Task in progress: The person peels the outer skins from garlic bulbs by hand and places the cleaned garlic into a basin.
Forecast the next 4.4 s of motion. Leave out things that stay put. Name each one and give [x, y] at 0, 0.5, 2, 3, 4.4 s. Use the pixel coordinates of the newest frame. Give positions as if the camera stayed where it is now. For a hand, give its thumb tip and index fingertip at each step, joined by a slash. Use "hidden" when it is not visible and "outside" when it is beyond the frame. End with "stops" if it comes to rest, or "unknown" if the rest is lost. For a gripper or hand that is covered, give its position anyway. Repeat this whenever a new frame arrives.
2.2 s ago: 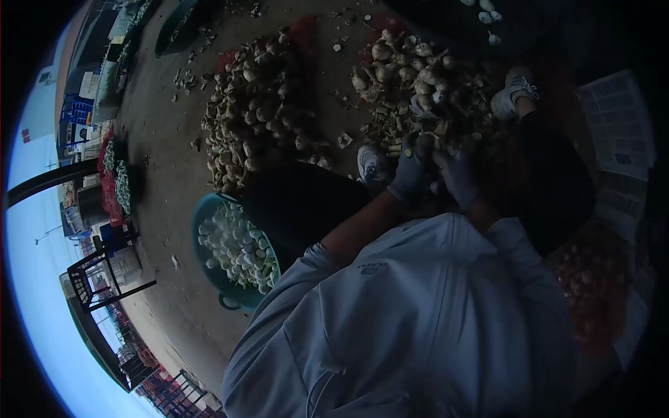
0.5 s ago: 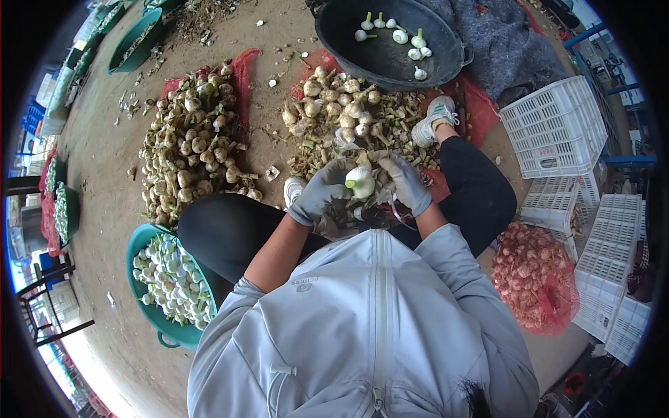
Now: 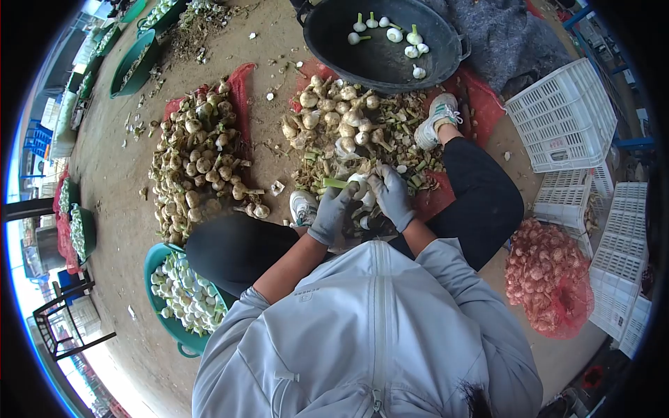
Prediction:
garlic bulb: [358, 185] [349, 96] [385, 43] stops
left hand: [352, 185]/[357, 179] [360, 105]/[357, 94] [358, 195]/[357, 179] [332, 181]/[323, 168] [339, 201]/[331, 195]
right hand: [372, 175]/[373, 172] [368, 175]/[373, 176] [366, 177]/[366, 180] [345, 183]/[342, 182] [361, 191]/[364, 183]

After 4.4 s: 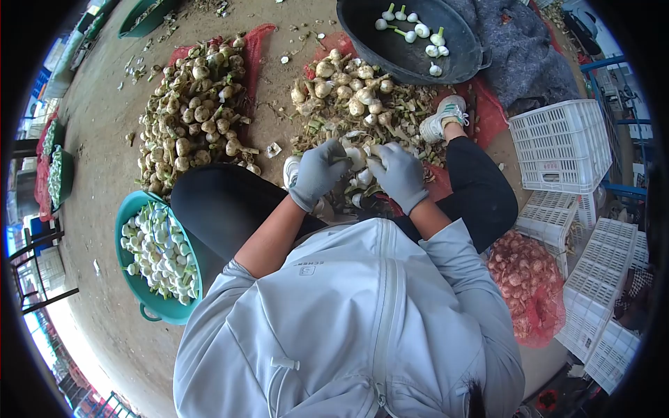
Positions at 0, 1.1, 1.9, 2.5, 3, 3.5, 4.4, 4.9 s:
garlic bulb: [354, 159] [368, 66] [396, 34] stops
garlic bulb: hidden hidden [374, 105] [367, 154] [360, 152] [348, 150] [365, 150] [380, 139]
left hand: [349, 165]/[343, 158] [367, 73]/[365, 64] [377, 117]/[376, 97] [372, 166]/[372, 139] [346, 149]/[366, 145] [345, 141]/[347, 137] [357, 159]/[355, 143] [360, 157]/[355, 132]
right hand: [373, 161]/[377, 153] [365, 167]/[367, 173] [392, 131]/[392, 133] [375, 148]/[374, 154] [371, 143]/[368, 139] [359, 153]/[356, 148] [382, 147]/[385, 145] [392, 145]/[390, 145]

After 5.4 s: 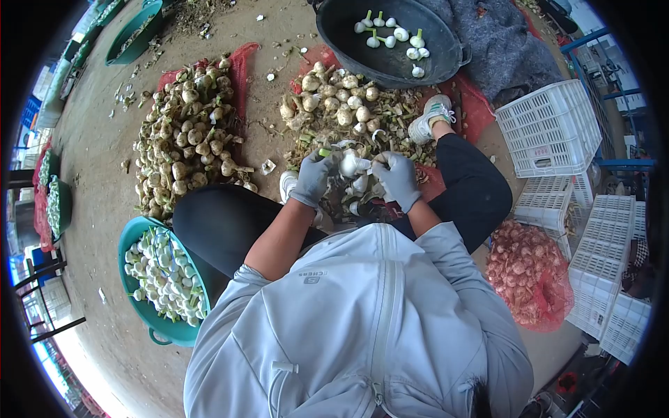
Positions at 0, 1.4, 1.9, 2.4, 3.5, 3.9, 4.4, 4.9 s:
garlic bulb: [350, 163] [352, 168] [344, 149] [371, 40] stops
garlic bulb: hidden hidden hidden [342, 97] [358, 158] [355, 156] [342, 158] [350, 155]
left hand: [339, 154]/[343, 152] [349, 168]/[348, 159] [332, 146]/[333, 138] [353, 102]/[347, 97] [361, 176]/[363, 156] [354, 165]/[355, 151] [333, 145]/[353, 152] [335, 146]/[345, 146]
right hand: [376, 164]/[378, 167] [364, 171]/[369, 168] [372, 172]/[382, 173] [365, 168]/[370, 174] [366, 159]/[369, 165] [373, 152]/[370, 155] [360, 152]/[357, 149] [388, 143]/[388, 148]

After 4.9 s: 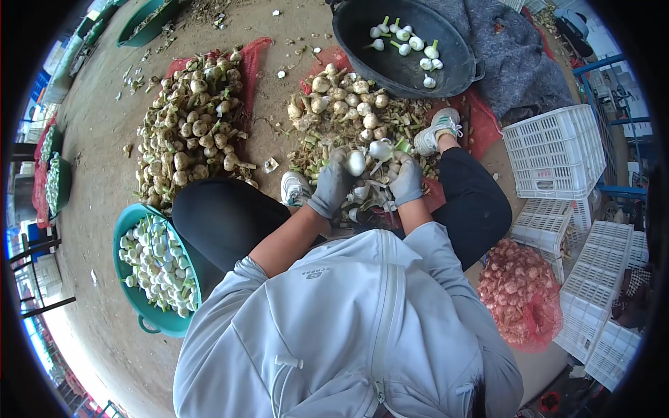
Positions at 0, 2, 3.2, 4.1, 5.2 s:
garlic bulb: [355, 163] [350, 122] [378, 44] stops
garlic bulb: hidden hidden [369, 133] [357, 180] [352, 164]
left hand: [341, 153]/[351, 154] [362, 114]/[365, 107] [377, 145]/[371, 126] [362, 191]/[363, 171] [339, 158]/[352, 155]
right hand: [394, 154]/[394, 159] [374, 177]/[378, 175] [390, 157]/[389, 154] [373, 174]/[372, 178] [382, 166]/[379, 168]

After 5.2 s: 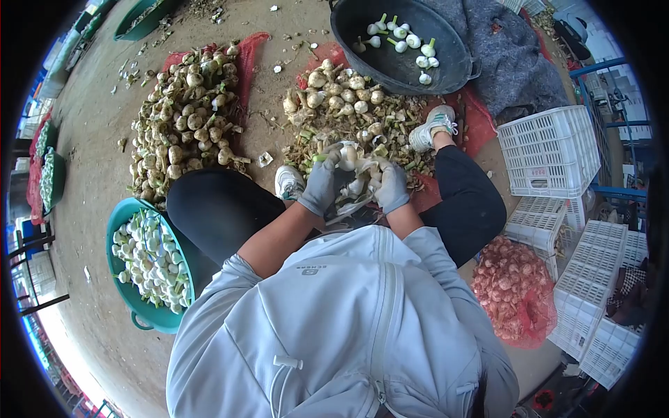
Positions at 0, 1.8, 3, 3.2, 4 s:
garlic bulb: [347, 158] [364, 73] [392, 56] stops
garlic bulb: hidden hidden [357, 165] [358, 164] [343, 160]
left hand: [335, 151]/[348, 149] [368, 80]/[368, 76] [358, 177]/[347, 152] [362, 186]/[353, 162] [336, 146]/[353, 160]
right hand: [378, 160]/[374, 162] [353, 191]/[353, 188] [364, 154]/[361, 156] [363, 162]/[363, 168] [366, 156]/[365, 153]

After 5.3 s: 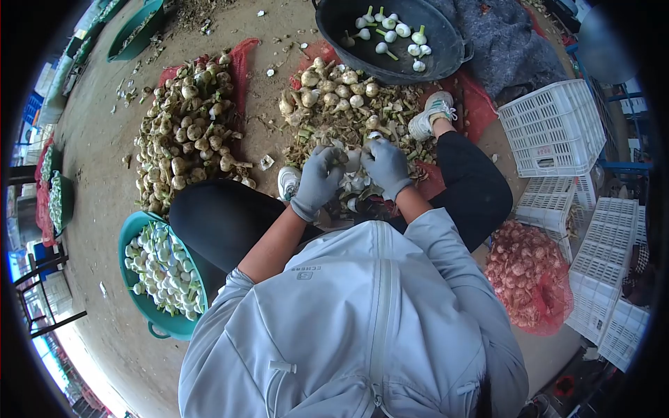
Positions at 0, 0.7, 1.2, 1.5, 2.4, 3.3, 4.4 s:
garlic bulb: [352, 159] [346, 163] [358, 76] [375, 42] [374, 28] stops
left hand: [341, 168]/[343, 159] [335, 164]/[343, 160] [346, 74]/[347, 65] [387, 58]/[389, 51] [365, 172]/[360, 154] [335, 144]/[360, 156] [353, 165]/[348, 157]
right hand: [364, 154]/[368, 151] [358, 164]/[365, 162] [362, 178]/[363, 176] [368, 174]/[367, 176] [366, 156]/[371, 160] [369, 150]/[363, 147] [367, 164]/[370, 165]

